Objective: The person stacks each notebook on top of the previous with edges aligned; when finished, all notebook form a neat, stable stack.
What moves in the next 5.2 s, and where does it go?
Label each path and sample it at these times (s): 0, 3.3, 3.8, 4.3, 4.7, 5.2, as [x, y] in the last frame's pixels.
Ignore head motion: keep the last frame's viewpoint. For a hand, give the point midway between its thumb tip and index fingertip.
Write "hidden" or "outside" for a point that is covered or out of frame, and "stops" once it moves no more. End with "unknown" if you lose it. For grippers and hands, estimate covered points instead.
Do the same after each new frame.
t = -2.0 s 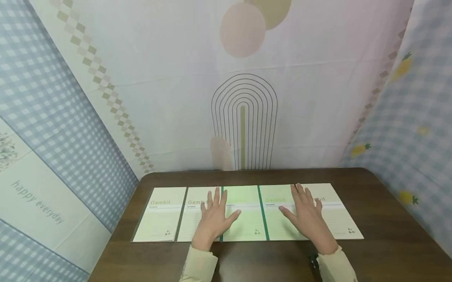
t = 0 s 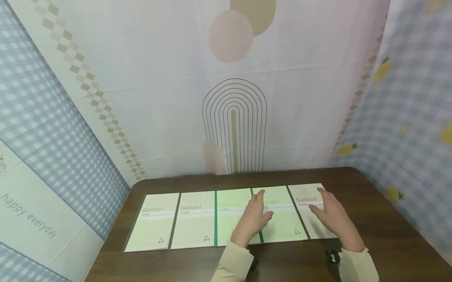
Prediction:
cream Gambit notebook with gray spine: [313, 211] [320, 209] [323, 208] stops
left hand: [269, 200] [310, 221] stops
right hand: [316, 196] [342, 225] unknown

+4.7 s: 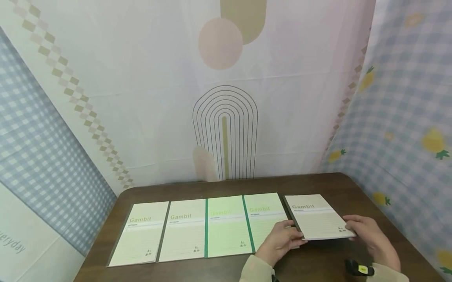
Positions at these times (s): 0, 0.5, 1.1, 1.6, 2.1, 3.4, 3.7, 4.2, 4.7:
cream Gambit notebook with gray spine: [316, 216] [318, 216] [313, 211] [307, 207] [301, 205] [271, 205] [264, 204] [249, 202] [239, 204]
left hand: [302, 227] [299, 225] [296, 224] [287, 217] [280, 214] [251, 213] [243, 211] [229, 211] [218, 213]
right hand: [346, 222] [344, 223] [341, 219] [332, 217] [325, 215] [295, 213] [287, 211] [273, 210] [262, 211]

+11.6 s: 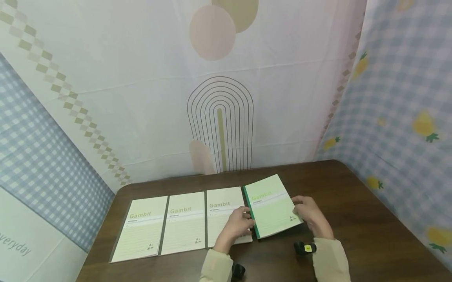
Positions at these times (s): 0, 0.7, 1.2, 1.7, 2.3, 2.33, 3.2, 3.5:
green Gambit notebook: [272, 206] [269, 201] [266, 199] [262, 196] [254, 197] [254, 197] [239, 198] hidden
left hand: [254, 214] [250, 212] [247, 209] [242, 207] [234, 208] [233, 208] [219, 210] unknown
right hand: [294, 206] [292, 203] [287, 200] [284, 199] [275, 201] [275, 201] [260, 204] unknown

